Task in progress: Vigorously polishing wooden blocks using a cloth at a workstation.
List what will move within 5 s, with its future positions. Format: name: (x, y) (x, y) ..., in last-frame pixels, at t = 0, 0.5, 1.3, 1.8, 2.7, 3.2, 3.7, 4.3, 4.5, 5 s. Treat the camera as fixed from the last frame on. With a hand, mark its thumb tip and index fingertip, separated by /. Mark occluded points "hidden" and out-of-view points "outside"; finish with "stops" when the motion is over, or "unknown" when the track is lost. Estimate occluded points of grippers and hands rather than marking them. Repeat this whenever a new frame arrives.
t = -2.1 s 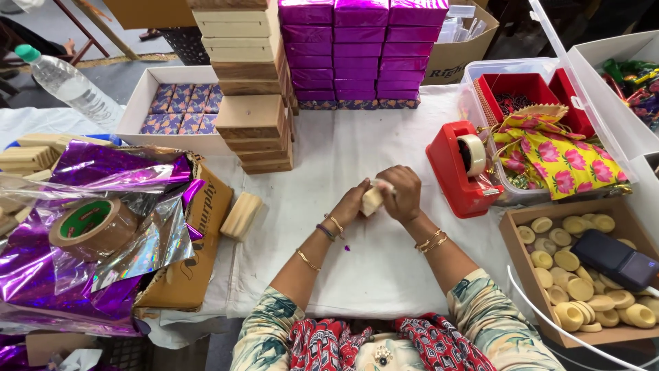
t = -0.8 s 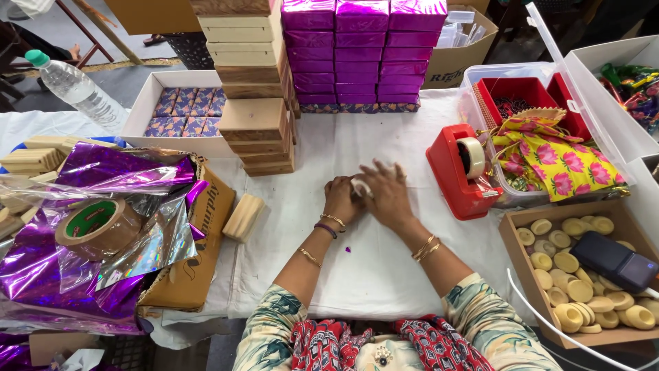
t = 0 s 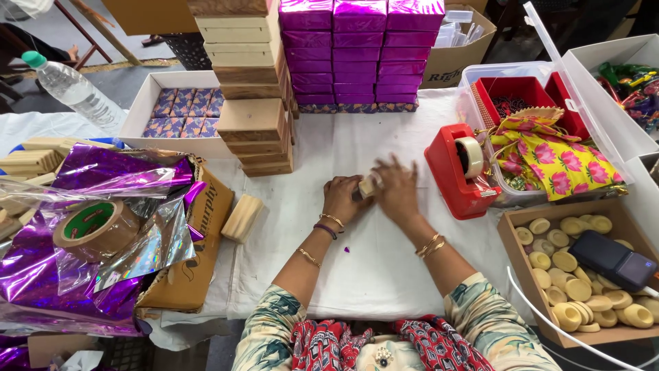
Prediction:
light wooden block: (370, 185) (370, 186) (371, 185) (372, 184) (367, 200) (352, 168) (346, 166) (350, 166) (361, 175) (358, 175)
small off-white cloth: (377, 180) (376, 180) (386, 171) (385, 169) (368, 195) (365, 181) (361, 186) (363, 187) (373, 181) (371, 183)
left hand: (373, 201)/(362, 181) (374, 201)/(362, 181) (374, 199)/(364, 186) (375, 199)/(362, 190) (378, 205)/(371, 194) (347, 172)/(344, 169) (344, 170)/(339, 163) (346, 169)/(341, 158) (352, 173)/(347, 160) (347, 173)/(340, 156)
right hand: (374, 177)/(374, 169) (373, 177)/(373, 170) (376, 172)/(377, 166) (377, 170)/(375, 165) (361, 189)/(368, 184) (357, 186)/(367, 159) (355, 186)/(360, 163) (354, 186)/(358, 165) (363, 178)/(368, 161) (362, 182)/(366, 167)

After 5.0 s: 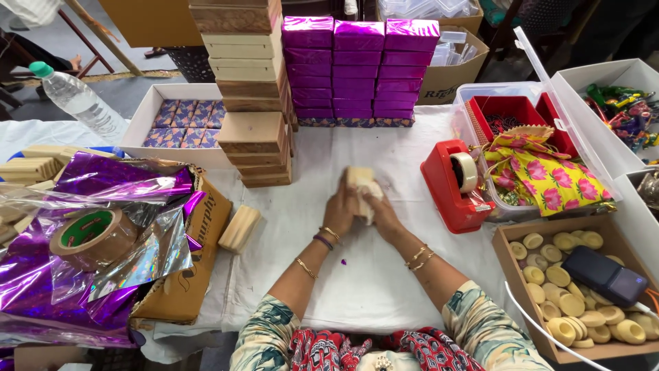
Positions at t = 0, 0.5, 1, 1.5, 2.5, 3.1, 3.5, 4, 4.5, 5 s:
light wooden block: (359, 185) (356, 183) (348, 177) (379, 201) (368, 188) (361, 185) (352, 180) (364, 186) (379, 198) (357, 179)
small off-white cloth: (372, 194) (364, 205) (360, 199) (395, 180) (378, 192) (370, 204) (361, 206) (374, 198) (393, 187) (382, 191)
left hand: (349, 183)/(342, 166) (344, 182)/(340, 164) (339, 179)/(334, 165) (375, 198)/(367, 178) (359, 187)/(349, 171) (354, 185)/(345, 170) (353, 184)/(344, 169) (364, 191)/(353, 173) (376, 196)/(366, 176) (367, 191)/(343, 163)
right hand: (363, 193)/(367, 177) (357, 199)/(354, 188) (351, 203)/(360, 180) (393, 171)/(388, 162) (372, 184)/(370, 171) (366, 189)/(362, 181) (364, 190)/(360, 182) (381, 180)/(375, 170) (392, 174)/(382, 164) (373, 192)/(374, 164)

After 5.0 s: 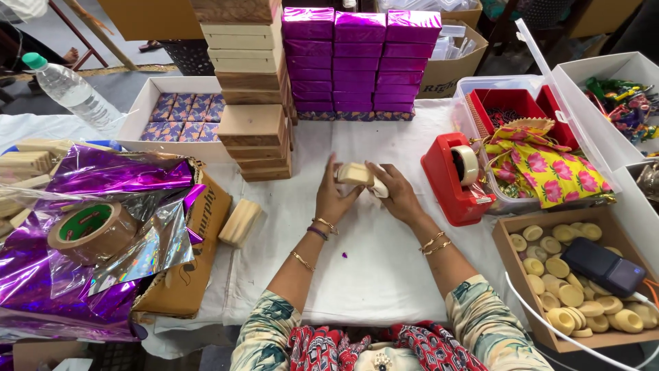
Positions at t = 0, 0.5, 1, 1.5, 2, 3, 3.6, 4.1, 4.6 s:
light wooden block: (354, 175) (383, 201) (364, 194) (361, 194) (365, 199) (364, 200) (371, 203) (370, 189) (365, 188)
small off-white cloth: (379, 188) (408, 172) (370, 213) (360, 207) (374, 232) (381, 240) (391, 230) (395, 222) (399, 202)
left hand: (363, 187)/(339, 160) (384, 213)/(377, 195) (368, 205)/(362, 188) (367, 210)/(358, 181) (369, 214)/(364, 186) (365, 213)/(361, 187) (373, 215)/(368, 192) (354, 204)/(363, 178) (363, 205)/(353, 181)
right hand: (370, 188)/(370, 160) (388, 173)/(411, 157) (369, 188)/(369, 170) (360, 197)/(360, 176) (368, 191)/(364, 186) (359, 192)/(359, 188) (379, 179)/(378, 179) (394, 177)/(396, 170) (405, 199)/(397, 178)

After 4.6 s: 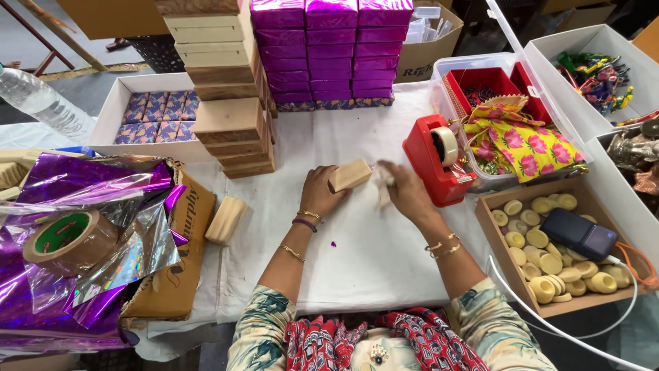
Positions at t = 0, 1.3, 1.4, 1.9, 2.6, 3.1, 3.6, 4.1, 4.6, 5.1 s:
small off-white cloth: (384, 187) (342, 182) (362, 173) (357, 177) (345, 183) (344, 187) (347, 184) (355, 179) (363, 174) (376, 169)
right hand: (390, 184)/(381, 163) (343, 184)/(340, 176) (355, 175)/(352, 168) (352, 179)/(350, 171) (349, 182)/(347, 169) (345, 186)/(341, 179) (349, 185)/(343, 178) (348, 187)/(342, 176) (353, 184)/(347, 175) (368, 169)/(365, 160)

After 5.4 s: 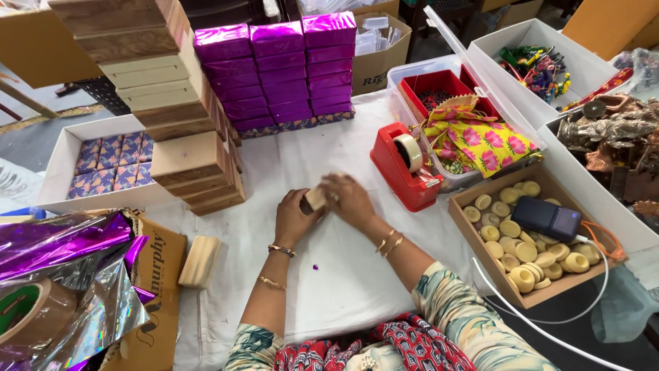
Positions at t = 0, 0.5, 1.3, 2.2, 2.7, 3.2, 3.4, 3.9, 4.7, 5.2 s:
light wooden block: (320, 196) (321, 194) (321, 196) (327, 188) (331, 186) (331, 188) (330, 186) (330, 188) (324, 193) (322, 196)
small off-white cloth: (332, 193) (338, 183) (337, 187) (321, 195) (312, 200) (312, 201) (312, 197) (313, 200) (314, 201) (332, 191)
left hand: (325, 209)/(309, 191) (326, 209)/(310, 191) (326, 211)/(310, 191) (326, 206)/(317, 183) (449, 236)/(489, 217) (425, 223)/(451, 204) (415, 215)/(427, 175) (423, 234)/(437, 211) (323, 208)/(313, 193) (327, 209)/(314, 191)

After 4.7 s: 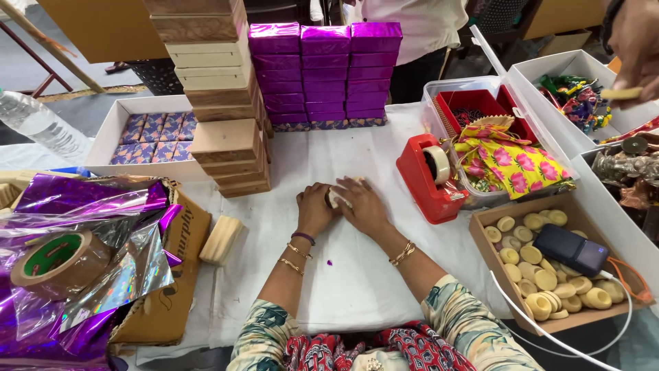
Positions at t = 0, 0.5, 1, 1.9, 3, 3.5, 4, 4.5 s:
light wooden block: (346, 192) (343, 194) (345, 193) hidden (353, 186) (359, 191) (353, 192) (353, 190)
small off-white cloth: (336, 198) (354, 191) (360, 184) hidden (328, 198) (326, 209) (333, 204) (337, 192)
left hand: (343, 206)/(334, 190) (347, 207)/(336, 188) (351, 211)/(336, 190) (356, 205)/(344, 179) outside (379, 335)/(393, 329) (338, 216)/(331, 183) (345, 208)/(340, 187)
right hand: (341, 198)/(336, 185) (348, 192)/(343, 179) (356, 187)/(351, 174) (346, 202)/(341, 185) (334, 201)/(330, 184) (335, 210)/(331, 195) (340, 204)/(335, 187) (344, 197)/(339, 178)

